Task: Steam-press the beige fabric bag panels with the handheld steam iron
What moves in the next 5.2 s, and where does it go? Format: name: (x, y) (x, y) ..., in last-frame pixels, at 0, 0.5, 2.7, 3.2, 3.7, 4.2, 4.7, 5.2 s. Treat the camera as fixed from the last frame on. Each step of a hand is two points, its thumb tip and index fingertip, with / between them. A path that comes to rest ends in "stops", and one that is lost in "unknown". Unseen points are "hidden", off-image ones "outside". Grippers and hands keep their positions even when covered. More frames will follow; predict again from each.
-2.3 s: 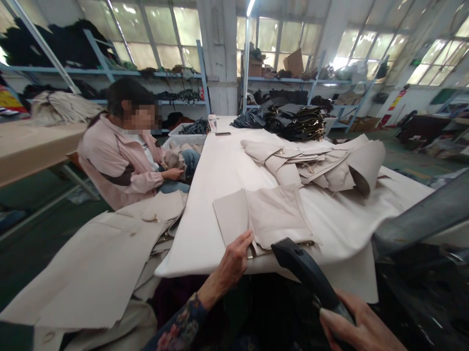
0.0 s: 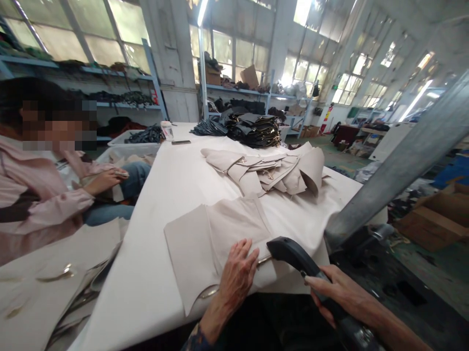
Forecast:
black handheld steam iron: (299, 258) (299, 253) hidden (265, 265) (276, 268) (259, 282) (258, 280) (280, 260)
beige fabric panel with gold zipper: (218, 246) (216, 243) (221, 244) (229, 275) (223, 273) (217, 271) (216, 275) (221, 270)
left hand: (254, 260)/(260, 250) (253, 261)/(259, 251) (203, 242)/(211, 241) (205, 269)/(220, 268) unknown
right hand: (305, 276)/(314, 297) (300, 265)/(312, 285) unknown

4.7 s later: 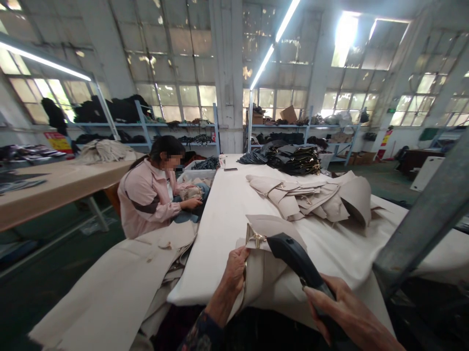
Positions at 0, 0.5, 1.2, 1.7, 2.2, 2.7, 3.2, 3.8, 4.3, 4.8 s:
black handheld steam iron: (297, 259) (313, 249) (308, 266) (301, 263) (294, 260) (303, 275) (282, 264) (321, 267) (330, 276) (334, 271)
beige fabric panel with gold zipper: (265, 259) (268, 259) (267, 268) (267, 264) (264, 266) (267, 268) (264, 276) (250, 265) (257, 263) (266, 263)
left hand: (256, 245)/(259, 251) (254, 246)/(257, 253) (259, 245)/(257, 249) (248, 237)/(250, 236) (240, 238)/(242, 238) (255, 246)/(257, 252) (256, 244)/(258, 253) (232, 247)/(232, 253) (236, 243)/(236, 262) (258, 251)/(253, 255)
right hand: (301, 286)/(311, 307) (310, 270)/(320, 294) (314, 296)/(325, 322) unknown

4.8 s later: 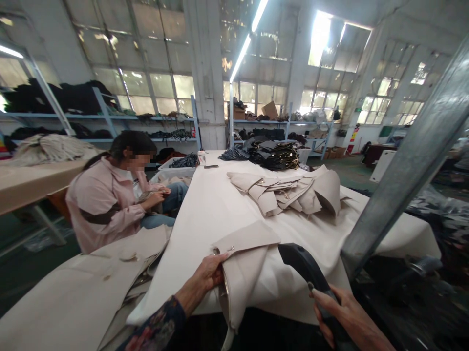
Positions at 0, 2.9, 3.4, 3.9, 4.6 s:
black handheld steam iron: (305, 266) hidden hidden (297, 288) (267, 243)
beige fabric panel with gold zipper: (245, 261) (205, 214) stops
beige fabric panel with gold clasp: hidden (279, 230) (264, 249) (241, 262) (235, 264)
left hand: (233, 252)/(229, 257) (268, 252)/(272, 253) (234, 254)/(243, 250) (228, 278)/(240, 273) (231, 278)/(241, 269)

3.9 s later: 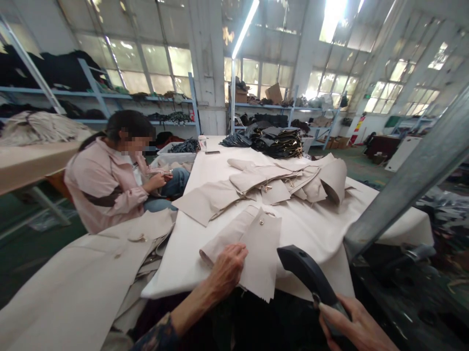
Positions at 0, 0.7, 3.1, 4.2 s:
black handheld steam iron: (306, 270) (275, 229) (336, 308) (311, 267)
left hand: (236, 260)/(247, 256) (237, 260)/(247, 252) (259, 277)/(271, 270) (261, 279)/(273, 272)
right hand: (308, 293)/(317, 318) (269, 231)/(274, 243) outside (309, 282)/(317, 300)

